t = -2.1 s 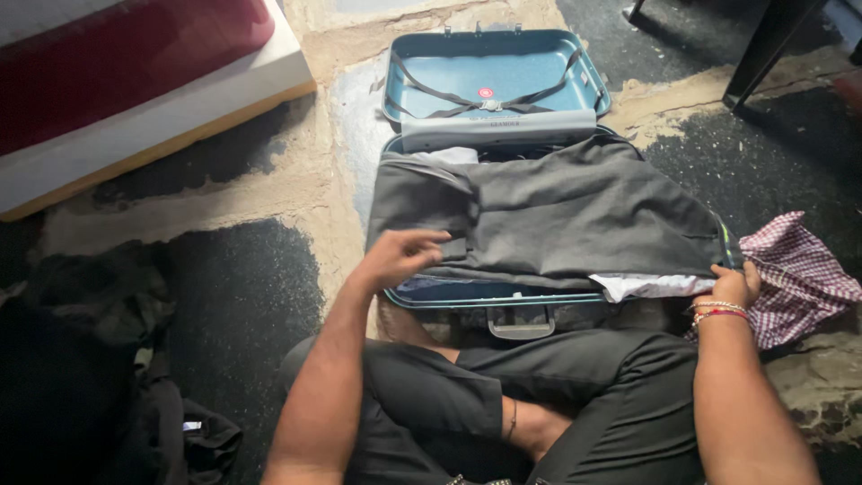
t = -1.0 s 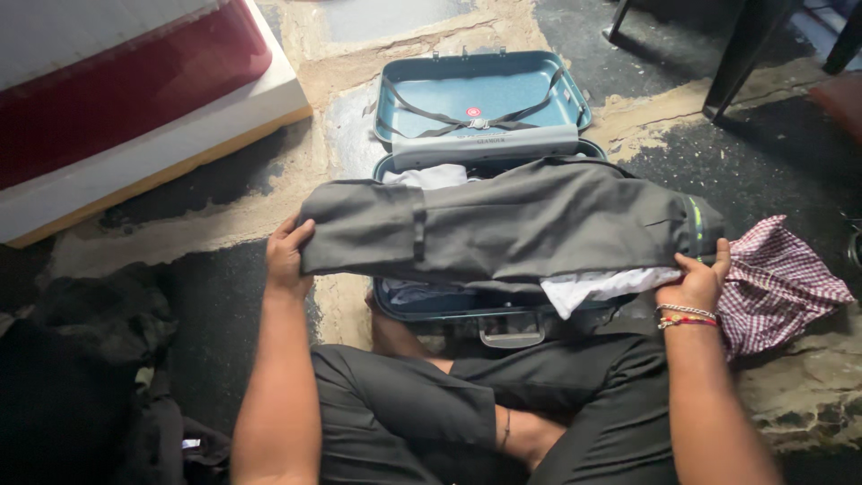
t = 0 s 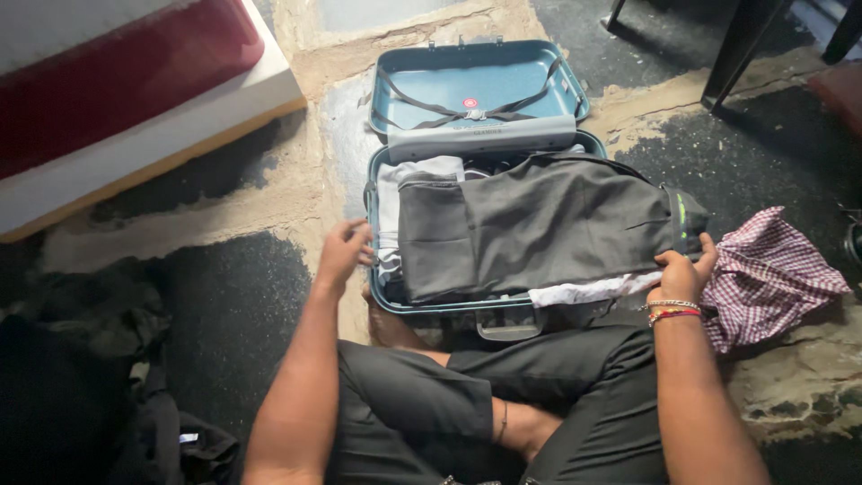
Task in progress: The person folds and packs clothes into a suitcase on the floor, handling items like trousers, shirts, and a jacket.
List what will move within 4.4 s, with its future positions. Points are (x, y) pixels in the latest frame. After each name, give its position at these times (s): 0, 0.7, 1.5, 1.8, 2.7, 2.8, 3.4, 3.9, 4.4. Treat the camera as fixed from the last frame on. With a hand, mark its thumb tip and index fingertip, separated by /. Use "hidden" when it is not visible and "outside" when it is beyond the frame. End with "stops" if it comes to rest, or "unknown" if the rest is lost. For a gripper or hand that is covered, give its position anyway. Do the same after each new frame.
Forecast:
dark grey trousers: (545, 229) (524, 226) (487, 243) (493, 245) (454, 249) (473, 246) (485, 245) (476, 242) (461, 238)
left hand: (368, 226)/(366, 215) (376, 217)/(381, 205) (335, 218)/(336, 195) (377, 240)/(377, 250) (375, 240)/(376, 214) (390, 243)/(396, 210) (449, 268)/(432, 263) (447, 277)/(432, 246) (454, 263)/(439, 252)
right hand: (659, 258)/(702, 230) (651, 241)/(704, 215) (599, 253)/(615, 235) (606, 248)/(633, 237) (558, 265)/(566, 245) (557, 264)/(562, 246) (552, 263)/(567, 249) (545, 252)/(568, 223) (456, 321)/(438, 288)

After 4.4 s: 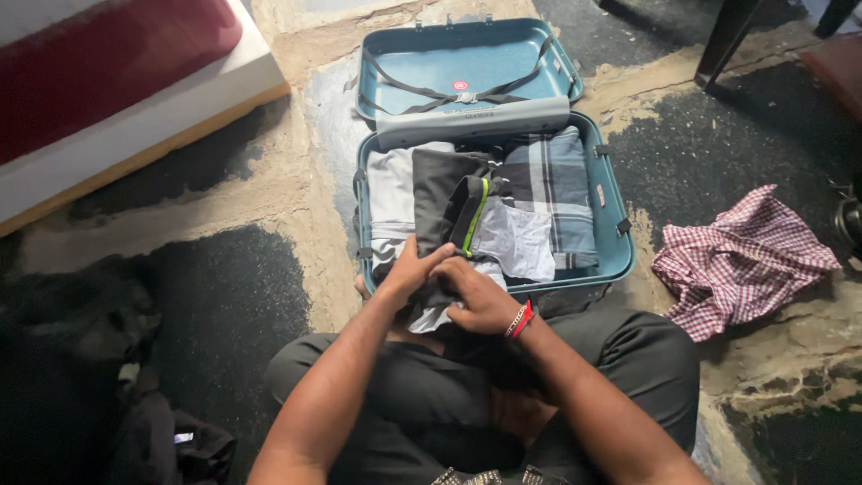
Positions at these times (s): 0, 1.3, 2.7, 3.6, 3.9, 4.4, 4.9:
dark grey trousers: (455, 222) (461, 228) (607, 156) (515, 251) (518, 251) (514, 253) (502, 262)
left hand: (448, 248)/(432, 237) (462, 248)/(451, 233) (456, 226)/(452, 227) (478, 256)/(445, 240) (479, 265)/(487, 252) (486, 287)/(475, 285) (441, 261)/(426, 284)
right hand: (451, 307)/(433, 274) (490, 247)/(505, 218) (578, 203)/(594, 182) (559, 284)/(561, 231) (547, 288)/(561, 213) (538, 276)/(531, 209) (533, 280)/(527, 249)

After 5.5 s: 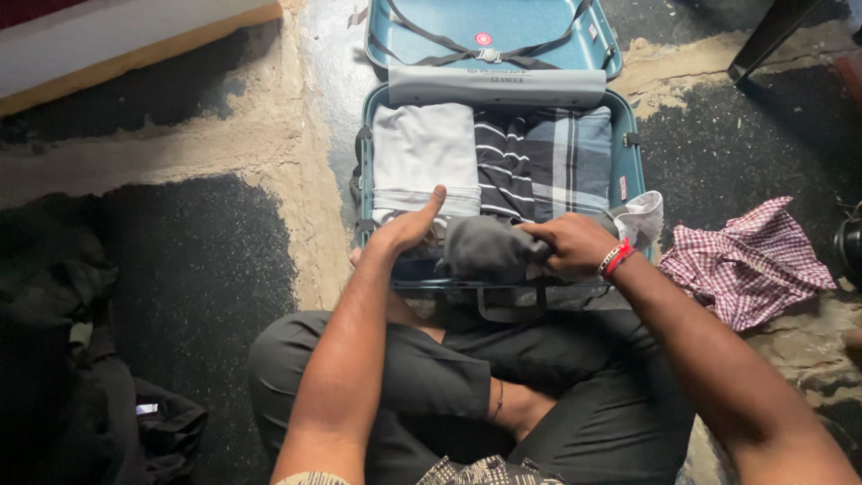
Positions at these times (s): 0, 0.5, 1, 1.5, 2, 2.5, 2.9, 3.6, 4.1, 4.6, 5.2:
dark grey trousers: (509, 249) (464, 217) (442, 254) (439, 250) (444, 247) (463, 249) stops
left hand: (440, 190)/(432, 243) (373, 144)/(400, 195) (410, 296)/(396, 254) (416, 247)/(395, 235) (429, 225)/(406, 240) (426, 223)/(408, 233) (455, 244)/(432, 228) (442, 240)/(420, 232) (461, 266)/(416, 258) (440, 264)/(400, 232) (438, 261)/(449, 232)
right hand: (544, 260)/(511, 228) (494, 236)/(469, 203) (464, 280)/(450, 219) (450, 271)/(448, 250) (447, 272)/(457, 241) (490, 252)/(521, 221) (487, 236)/(498, 237) (489, 244)/(482, 233) (493, 231)/(527, 246) (473, 243)/(506, 254) (478, 237)/(511, 233)

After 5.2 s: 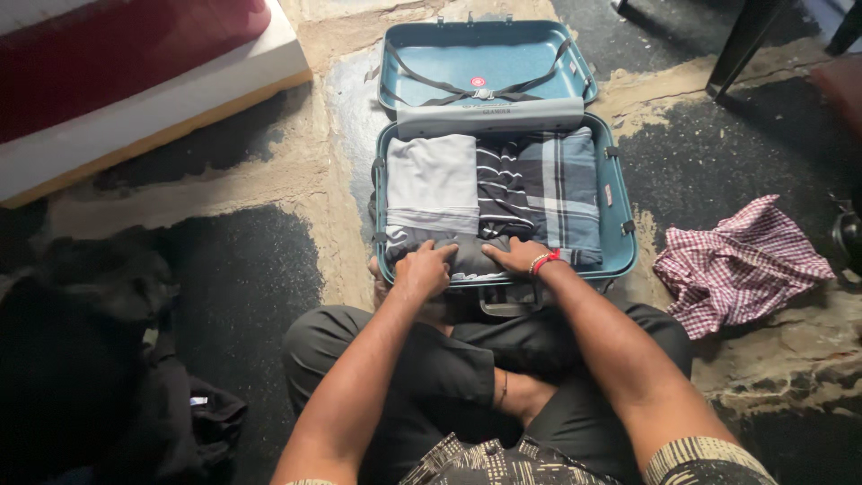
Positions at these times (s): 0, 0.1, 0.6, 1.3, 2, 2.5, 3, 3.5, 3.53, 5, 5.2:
dark grey trousers: (470, 257) (469, 257) (463, 260) (456, 257) (453, 259) (438, 257) (462, 240) (454, 242) (453, 242) (458, 240) (461, 246)
purple garment: hidden hidden hidden hidden hidden hidden outside outside outside (70, 453) (106, 387)
left hand: (447, 269)/(456, 244) (450, 268)/(451, 247) (412, 276)/(446, 244) (419, 263)/(422, 256) (446, 248)/(417, 249) (443, 275)/(418, 265) (297, 327)/(271, 307) (198, 447)/(119, 451) (197, 446)/(124, 448) outside outside
right hand: (485, 250)/(517, 248) (489, 252)/(518, 248) (486, 257)/(520, 249) (478, 250)/(505, 238) (451, 262)/(502, 242) (448, 260)/(494, 235) (477, 257)/(509, 228) (467, 255)/(498, 220) (466, 255)/(497, 218) (475, 254)/(489, 224) (485, 258)/(506, 233)

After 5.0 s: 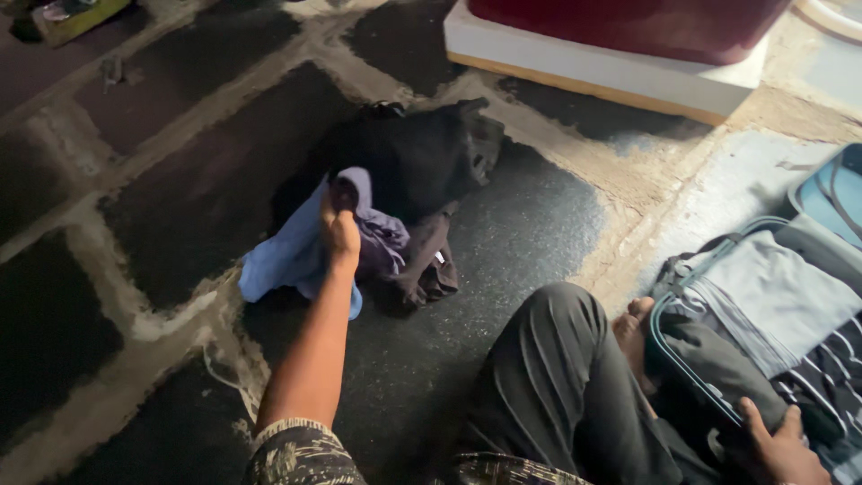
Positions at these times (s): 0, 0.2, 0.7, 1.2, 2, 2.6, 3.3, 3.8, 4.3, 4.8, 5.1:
dark grey trousers: (727, 370) (729, 378) (858, 435) stops
purple garment: (373, 226) (431, 213) (631, 398) (709, 414) (757, 345) (765, 346) outside outside (740, 348) (759, 355) (796, 410)
left hand: (343, 195)/(339, 186) (401, 180)/(403, 167) (615, 329)/(639, 329) (695, 356)/(718, 359) (724, 337)/(704, 284) (717, 378)/(754, 352) outside outside (664, 257)/(663, 257) (680, 273)/(671, 263) (697, 334)/(685, 316)
right hand: (738, 399)/(781, 392) (749, 413)/(793, 417) (660, 452)/(769, 410) (787, 453)/(814, 447) (782, 434)/(818, 422) (794, 436)/(804, 425) (824, 456)/(854, 459) outside outside outside outside

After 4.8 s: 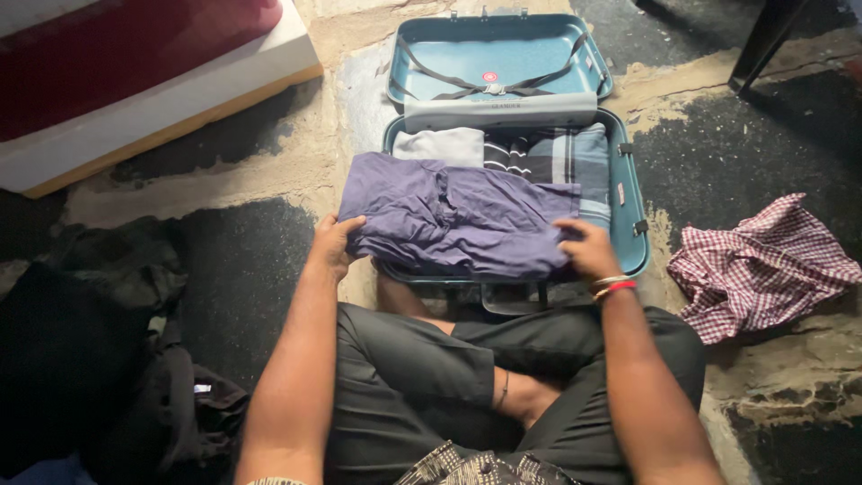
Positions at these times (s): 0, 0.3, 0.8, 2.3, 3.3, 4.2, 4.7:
purple garment: (461, 218) (502, 233) (428, 235) (483, 200) (443, 211) (462, 215) (482, 227)
left hand: (364, 218)/(357, 213) (407, 251)/(398, 241) (349, 208)/(385, 207) (350, 212)/(335, 209) (356, 211)/(344, 208) (456, 225)/(415, 203) (469, 241)/(469, 200)
right hand: (563, 249)/(556, 227) (633, 237)/(635, 211) (472, 210)/(476, 157) (539, 172)/(526, 174) (402, 229)/(415, 183) (489, 228)/(497, 201) (494, 220)/(498, 200)

